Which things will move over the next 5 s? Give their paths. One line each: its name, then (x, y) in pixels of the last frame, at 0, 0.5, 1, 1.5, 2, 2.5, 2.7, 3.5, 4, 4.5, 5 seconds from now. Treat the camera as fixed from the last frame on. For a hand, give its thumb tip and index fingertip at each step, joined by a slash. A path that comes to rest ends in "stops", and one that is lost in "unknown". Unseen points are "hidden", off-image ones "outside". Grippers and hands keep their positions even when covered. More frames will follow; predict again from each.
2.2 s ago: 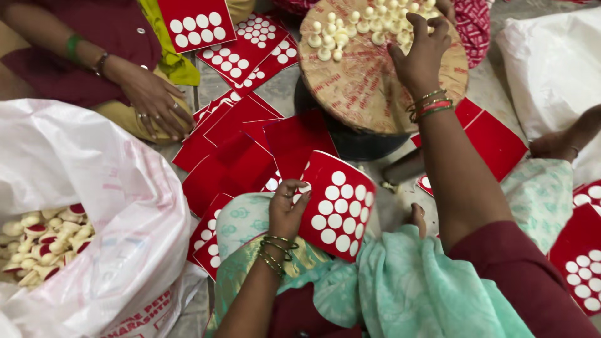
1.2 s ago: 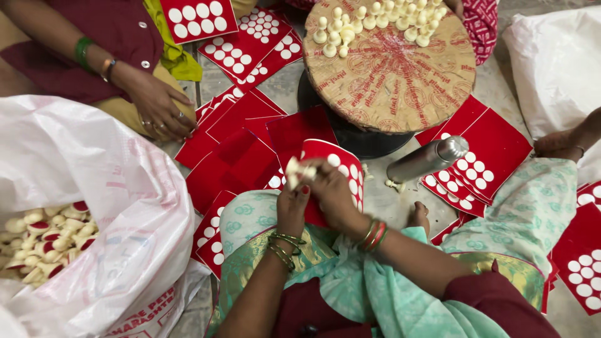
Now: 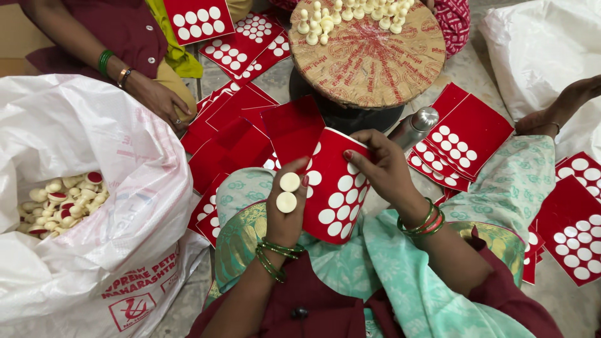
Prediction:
red felt sticker sheet with white circles: (336, 186) (337, 195) (342, 217) (344, 220) (343, 222) (352, 225) (354, 224) (358, 214) (354, 218) (362, 225) (358, 204)
pair of cream chess pieces: (288, 192) (294, 190) (300, 202) (307, 201) (310, 205) (314, 216) (315, 216) (321, 220) (319, 220) (327, 228) (302, 209)
red felt dot: hidden hidden hidden hidden hidden hidden (339, 197) (327, 209) (322, 210) (329, 217) (306, 197)
left hand: (306, 181)/(303, 164) (313, 185)/(307, 175) (317, 196)/(313, 186) (320, 194)/(315, 189) (318, 200)/(316, 191) (324, 213)/(323, 201) (323, 214)/(324, 200) (330, 216)/(330, 200) (328, 216)/(327, 203) (334, 222)/(334, 206) (325, 201)/(322, 179)
right hand: (348, 154)/(349, 143) (334, 179)/(336, 163) (331, 201)/(323, 185) (332, 199)/(328, 181) (332, 200)/(329, 188) (343, 201)/(336, 198) (347, 197)/(343, 193) (334, 218)/(340, 215) (347, 227)/(335, 217) (331, 199)/(334, 197) (363, 174)/(365, 163)

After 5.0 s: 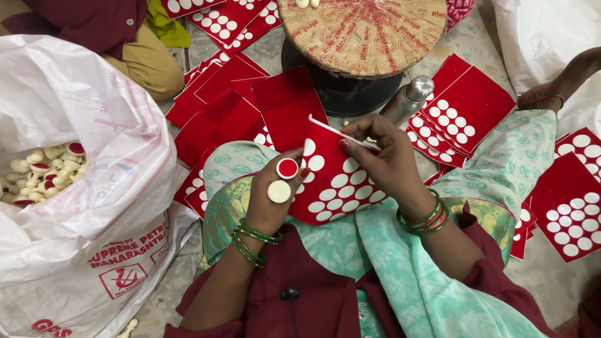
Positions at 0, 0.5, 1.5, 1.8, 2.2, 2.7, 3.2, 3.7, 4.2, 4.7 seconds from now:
red felt sticker sheet with white circles: (340, 176) (335, 181) (331, 194) (316, 173) (312, 188) (314, 191) (320, 191) (320, 180) (322, 174) (316, 174)
pair of cream chess pieces: (283, 180) (284, 174) (284, 180) (271, 169) (275, 171) (278, 173) (284, 176) (284, 171) (290, 171) (284, 170)
red felt dot: (287, 168) (286, 164) (285, 169) (270, 159) (275, 161) (276, 162) (282, 165) (282, 161) (286, 161) (281, 159)
red felt dot: hidden hidden hidden hidden hidden hidden (317, 161) (328, 149) (292, 181) (285, 180)
left hand: (306, 172)/(303, 150) (303, 166)/(302, 161) (304, 170)/(299, 166) (290, 159)/(284, 159) (299, 165)/(293, 162) (303, 166)/(294, 164) (308, 168)/(299, 164) (305, 164)/(296, 165) (306, 164)/(299, 162) (301, 162)/(294, 160)
right hand: (345, 144)/(347, 133) (328, 154)/(333, 132) (316, 187)/(305, 158) (324, 163)/(327, 139) (311, 179)/(308, 150) (310, 177)/(306, 159) (324, 163)/(317, 160) (336, 151)/(340, 144) (299, 192)/(299, 190) (299, 196)/(292, 187)

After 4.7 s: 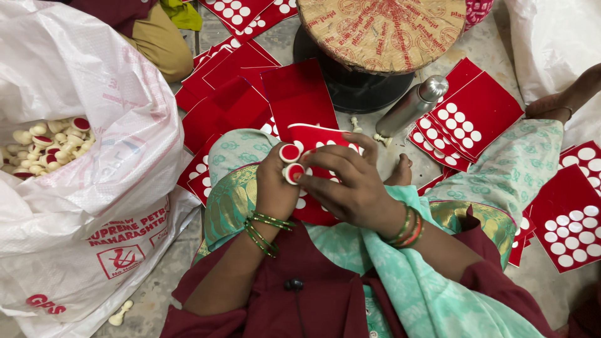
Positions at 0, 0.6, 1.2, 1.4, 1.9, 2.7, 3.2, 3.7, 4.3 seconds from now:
red felt sticker sheet with white circles: (324, 169) (347, 171) (344, 173) (351, 153) (351, 142) (337, 85) (349, 85) (341, 75) (348, 58)
pair of cream chess pieces: (292, 163) (306, 175) (283, 166) (112, 131) hidden hidden hidden hidden hidden
three cream chess pieces: hidden hidden hidden hidden hidden outside outside (367, 23) (309, 79)
red felt dot: (290, 152) (305, 160) (288, 154) hidden hidden hidden hidden hidden hidden
red felt dot: (296, 173) (308, 189) (279, 176) hidden hidden hidden hidden hidden hidden
left hand: (310, 156)/(303, 154) (323, 178)/(310, 153) (300, 164)/(304, 160) (91, 115)/(104, 100) (300, 136)/(276, 100) (308, 76)/(309, 67) (318, 79)/(317, 71) (322, 69)/(323, 58) (325, 81)/(321, 61)
right hand: (307, 190)/(303, 179) (314, 181)/(302, 180) (354, 134)/(352, 132) (377, 120)/(374, 123) (388, 106)/(382, 112) (394, 36)/(413, 25) outside (368, 32)/(375, 18) (325, 83)/(316, 81)

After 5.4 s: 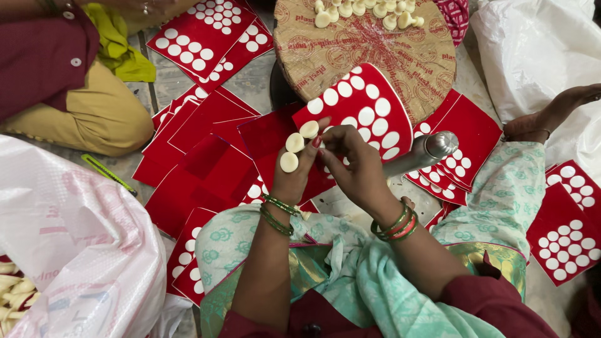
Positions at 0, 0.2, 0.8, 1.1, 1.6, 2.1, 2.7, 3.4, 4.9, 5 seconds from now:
red felt sticker sheet with white circles: (355, 117) (358, 125) (346, 175) (345, 170) (335, 183) (323, 203) (331, 187) (326, 191) stops
three cream chess pieces: (298, 145) (301, 146) (294, 149) (292, 148) (288, 152) (294, 160) (296, 164) (298, 160) (301, 167) (299, 165)
red felt dot: hidden hidden hidden hidden hidden (322, 152) (344, 145) (313, 159) (314, 166) (311, 165)
left hand: (316, 141)/(324, 127) (320, 143)/(327, 135) (317, 144)/(315, 140) (316, 147)/(304, 144) (314, 153)/(300, 147) (316, 160)/(306, 149) (318, 168)/(309, 156) (320, 164)/(310, 152) stops
right hand: (324, 155)/(326, 140) (323, 162)/(327, 140) (357, 127)/(353, 124) (359, 126)/(353, 121) (320, 164)/(326, 138) (326, 165)/(325, 151) (354, 143)/(349, 141) (318, 169)/(324, 167) (316, 163)/(314, 160) (317, 162)/(310, 159)

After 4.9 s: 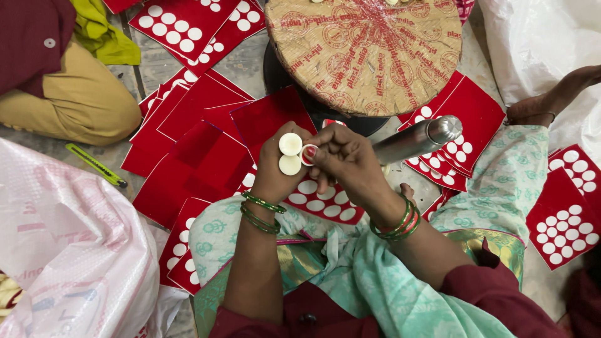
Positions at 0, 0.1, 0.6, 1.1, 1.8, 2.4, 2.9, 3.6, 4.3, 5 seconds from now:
red felt sticker sheet with white circles: (326, 183) (324, 180) (337, 180) (341, 160) (334, 156) (331, 184) (327, 170) (322, 171) (320, 171) (324, 174)
three cream chess pieces: (297, 155) (295, 153) (275, 148) (293, 151) (271, 141) (281, 158) (300, 158) (310, 158) stops
red felt dot: (310, 154) (307, 153) (290, 148) (307, 154) (290, 145) (300, 162) (314, 163) hidden hidden hidden
red felt dot: hidden hidden hidden hidden hidden (320, 144) (347, 126) (309, 147) stops
left hand: (318, 150)/(306, 144) (315, 148)/(303, 143) (311, 151)/(288, 144) (324, 159)/(313, 135) (309, 145)/(280, 146) (311, 156)/(285, 155) (316, 162)/(300, 152) (319, 161)/(314, 143) stops
right hand: (312, 150)/(309, 148) (313, 149)/(305, 146) (349, 131)/(346, 124) (345, 129)/(348, 122) (318, 154)/(323, 125) (330, 151)/(324, 144) (356, 128)/(361, 123) (315, 158)/(326, 154) (315, 158)/(324, 156) (329, 169)/(324, 154)

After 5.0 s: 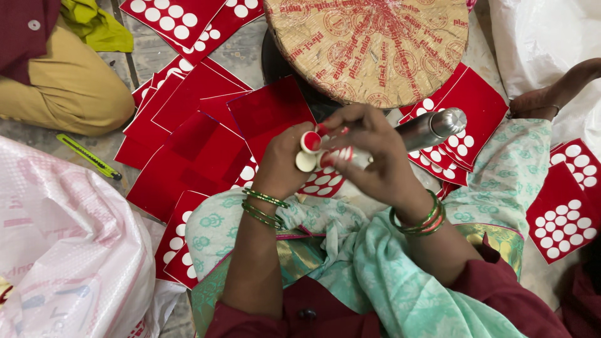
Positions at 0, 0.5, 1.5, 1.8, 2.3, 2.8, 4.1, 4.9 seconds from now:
red felt sticker sheet with white circles: (324, 167) (326, 149) (341, 149) (353, 152) (335, 134) (314, 180) stops
three cream chess pieces: (312, 153) (311, 158) (263, 143) (283, 154) (256, 150) (254, 148) (287, 145) (289, 144)
red felt dot: hidden hidden (282, 146) (300, 157) (276, 155) (275, 152) (302, 150) (304, 150)
red felt dot: (312, 141) (311, 149) (247, 130) (274, 140) (243, 133) (238, 133) (277, 129) (279, 128)
left hand: (321, 155)/(314, 135) (324, 151)/(320, 133) (304, 139)/(277, 134) (308, 155)/(290, 141) (293, 158)/(270, 153) (288, 151)/(267, 150) (304, 147)/(288, 137) (305, 150)/(294, 134)
right hand: (329, 162)/(325, 147) (315, 136)/(308, 138) (371, 120)/(375, 91) (357, 153)/(357, 128) (320, 144)/(341, 112) (300, 164)/(298, 136) (316, 145)/(312, 143) (324, 143)/(322, 139)

